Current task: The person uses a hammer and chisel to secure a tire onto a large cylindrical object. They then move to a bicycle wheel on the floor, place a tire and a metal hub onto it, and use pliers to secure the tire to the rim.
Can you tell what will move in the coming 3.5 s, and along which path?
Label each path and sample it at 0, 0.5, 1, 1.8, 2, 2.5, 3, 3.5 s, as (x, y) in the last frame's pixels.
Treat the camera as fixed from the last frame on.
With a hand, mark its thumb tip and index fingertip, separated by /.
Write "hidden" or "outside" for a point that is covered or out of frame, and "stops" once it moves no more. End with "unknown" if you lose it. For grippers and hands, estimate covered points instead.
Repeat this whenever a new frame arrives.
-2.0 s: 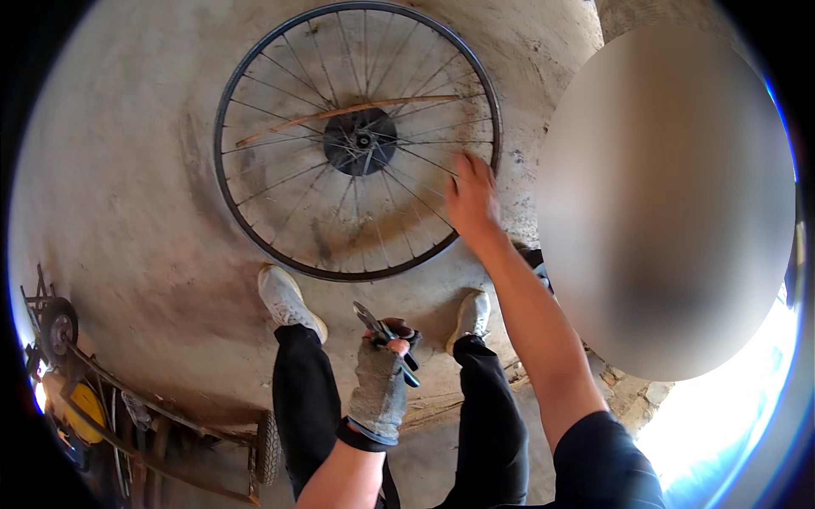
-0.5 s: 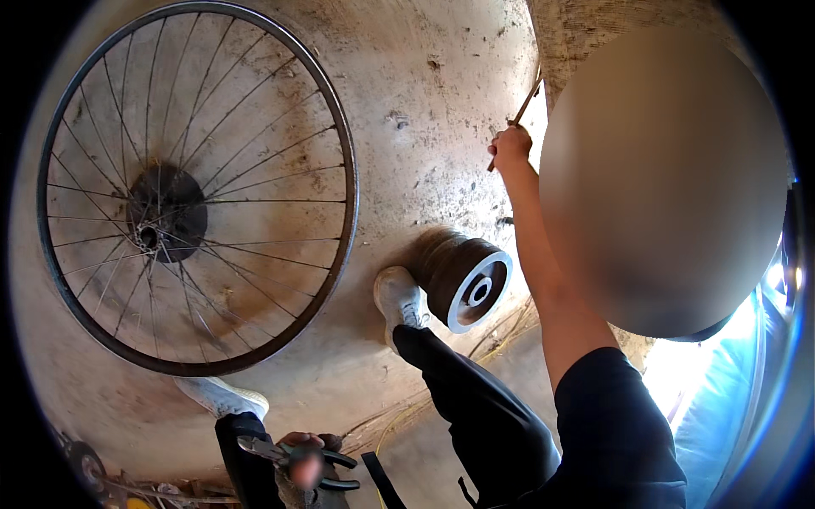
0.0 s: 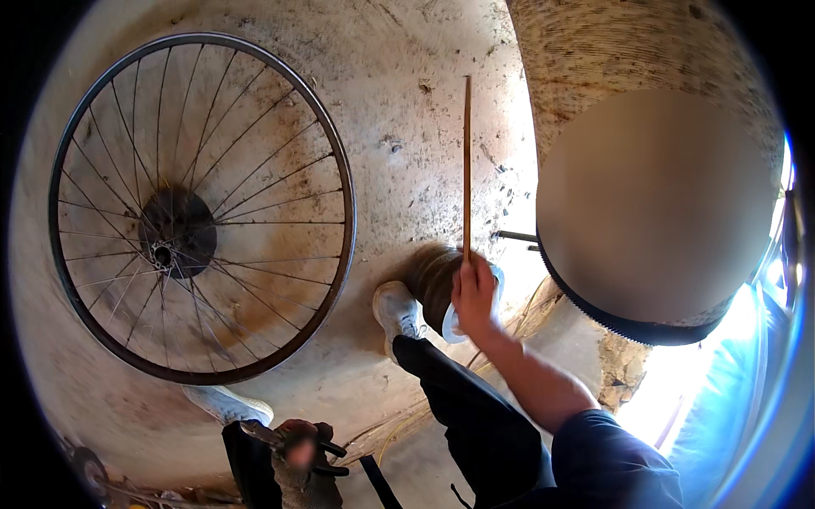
pliers with dark handles: (290, 447) (297, 456) (300, 447) (301, 456) (318, 455) (307, 426) (454, 341) (471, 303)
thin dark brown strip: (467, 178) (515, 92) (515, 92) (487, 57) (444, 100) (352, 332) stops
thin reddish brown strip: (467, 178) (511, 121) (463, 129) (484, 63) (438, 99) (347, 324) (336, 317) (336, 317)
left hand: (299, 438)/(301, 425) (310, 456)/(304, 430) (320, 451)/(316, 430) (326, 459)/(311, 438) (330, 450)/(329, 431) (318, 418)/(314, 408) (413, 420)/(400, 395) (369, 416)/(372, 399)
right hand: (464, 263)/(460, 248) (499, 134)/(496, 132) (465, 171)/(464, 162) (467, 114)/(471, 116) (414, 190)/(419, 197) (345, 399)/(336, 368) (442, 368)/(455, 336) (443, 328)/(455, 301)

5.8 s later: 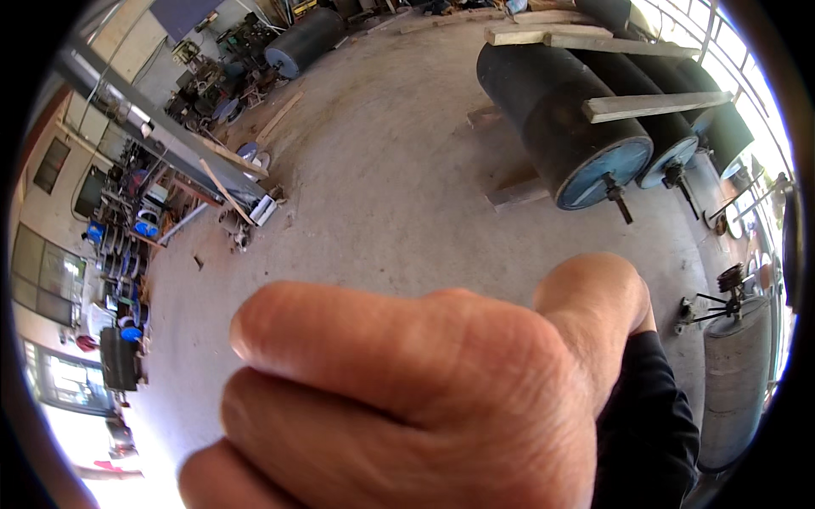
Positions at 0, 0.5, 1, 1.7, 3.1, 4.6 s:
right hand: outside (343, 104)/(348, 101) (501, 205)/(507, 207) (464, 48)/(465, 52) (509, 14)/(510, 18) outside

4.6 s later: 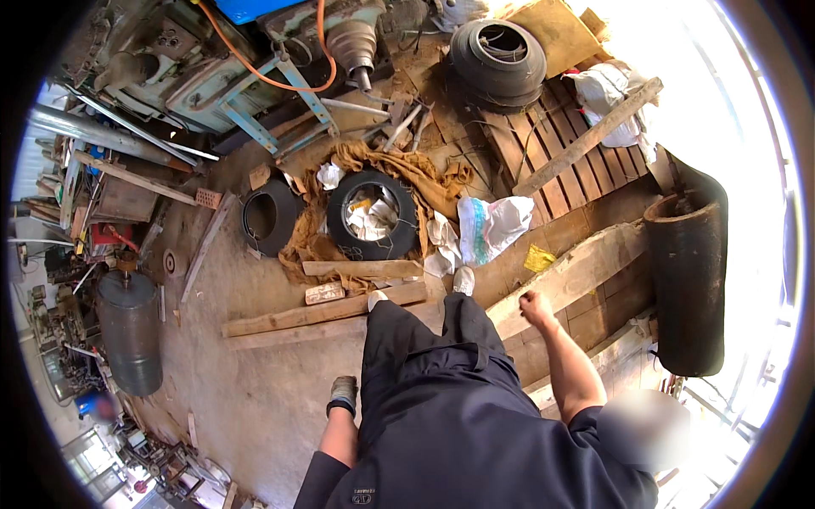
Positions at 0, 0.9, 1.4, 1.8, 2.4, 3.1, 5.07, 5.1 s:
black rubber tire ring: (372, 215) (372, 215) (372, 215) (372, 215) (374, 214) (373, 213) (357, 442) (365, 451)
left hand: (352, 380)/(351, 384) (333, 348)/(331, 344) (392, 296)/(391, 291) (388, 253)/(386, 248) (395, 233)/(387, 224) (400, 227)/(389, 225) (346, 448)/(373, 450) (355, 449)/(380, 450)
right hand: (521, 301)/(520, 304) (420, 297)/(420, 296) (421, 264)/(418, 257) (426, 240)/(429, 237) (416, 235)/(417, 234) (421, 238)/(422, 235) (466, 163)/(465, 165) (450, 168)/(450, 169)

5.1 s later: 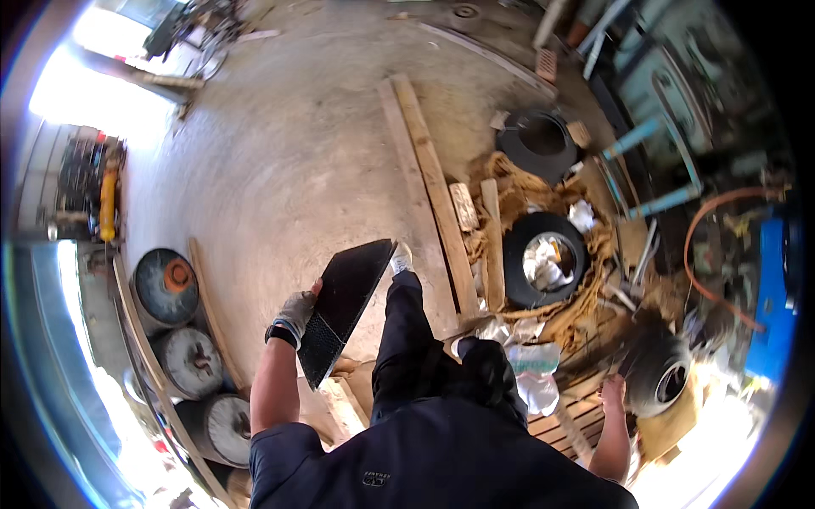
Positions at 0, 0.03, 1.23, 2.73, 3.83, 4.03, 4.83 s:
black rubber tire ring: (341, 305) (328, 312) (246, 251) (156, 209) (136, 256) (133, 268) (124, 297)
left hand: (321, 279)/(317, 303) (318, 287)/(315, 308) (233, 257)/(245, 277) (149, 214)/(156, 223) (129, 262)/(135, 263) (127, 273)/(132, 273) (120, 303)/(124, 301)
right hand: (606, 378)/(605, 378) (606, 367)/(605, 367) (366, 53)/(369, 53) (172, 102)/(173, 100) (126, 181)/(127, 180) (114, 223)/(115, 221) (108, 260)/(108, 258)

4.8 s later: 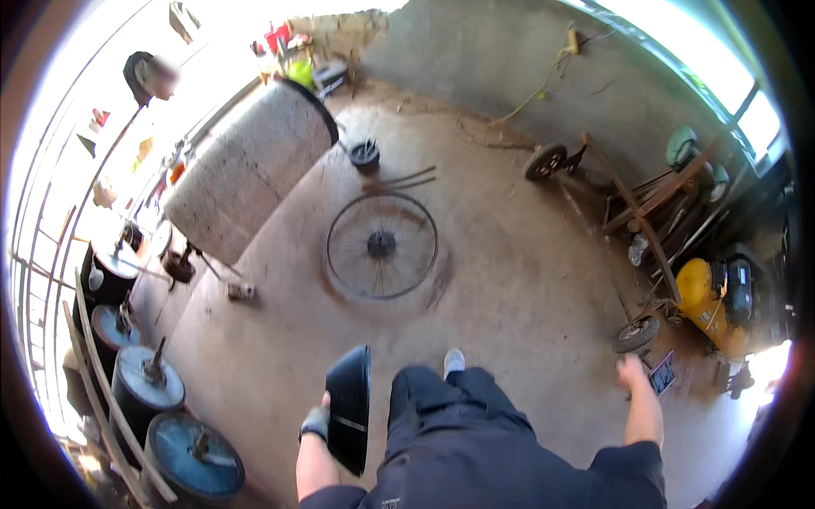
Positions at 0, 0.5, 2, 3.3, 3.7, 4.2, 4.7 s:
thin dark brown strip: (400, 178) (400, 178) (400, 178) (400, 178) (400, 178) (384, 190) (370, 188)
black rubber tire ring: (349, 407) (374, 329) (373, 244) (378, 251) stops
left hand: (328, 397)/(320, 413) (348, 294)/(343, 318) (411, 237)/(409, 251) (413, 235)/(408, 248) (419, 222)/(412, 228) (426, 211)/(418, 217) (425, 210)/(421, 214)
right hand: (616, 369)/(617, 371) (598, 267)/(599, 272) (394, 217)/(388, 220) (388, 210)/(379, 211) (411, 183)/(408, 179) (412, 185)/(411, 181) (395, 181)/(393, 178)

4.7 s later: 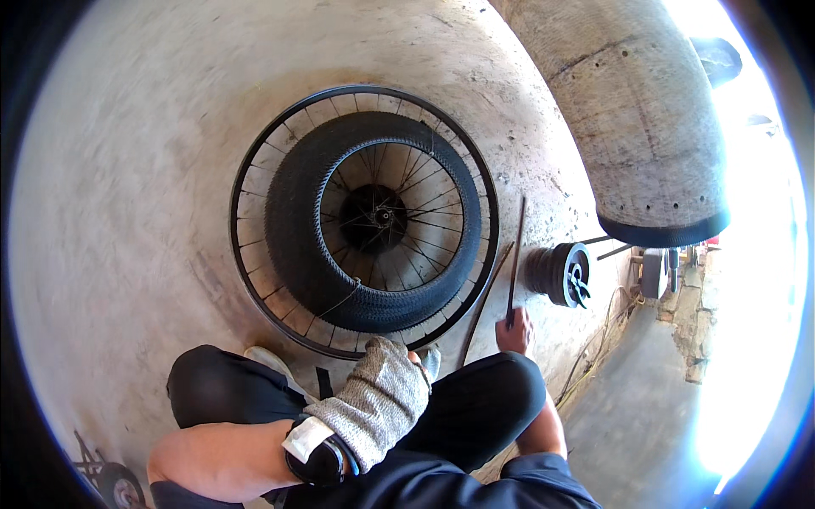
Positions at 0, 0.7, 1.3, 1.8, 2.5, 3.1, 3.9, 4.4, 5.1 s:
thin dark brown strip: (516, 263) (384, 231) (393, 201) (392, 212) stops
thin reddish brown strip: (483, 303) (483, 303) (483, 303) (483, 303) (483, 303) (482, 295) (395, 224) (389, 216) (400, 211)
left hand: (406, 395)/(401, 376) (385, 389)/(386, 373) (387, 391)/(390, 372) (384, 391)/(388, 373) (378, 398)/(374, 376) (376, 397)/(366, 372) (372, 383)/(368, 373) (371, 395)/(360, 373) (347, 387)/(345, 363)
right hand: (502, 319)/(509, 316) (400, 229)/(392, 213) (391, 225)/(401, 232) (384, 224)/(388, 236) (471, 253)/(477, 262) (471, 322)/(480, 321) (423, 230)/(409, 210) (410, 224)/(404, 211) (557, 273)/(567, 257)

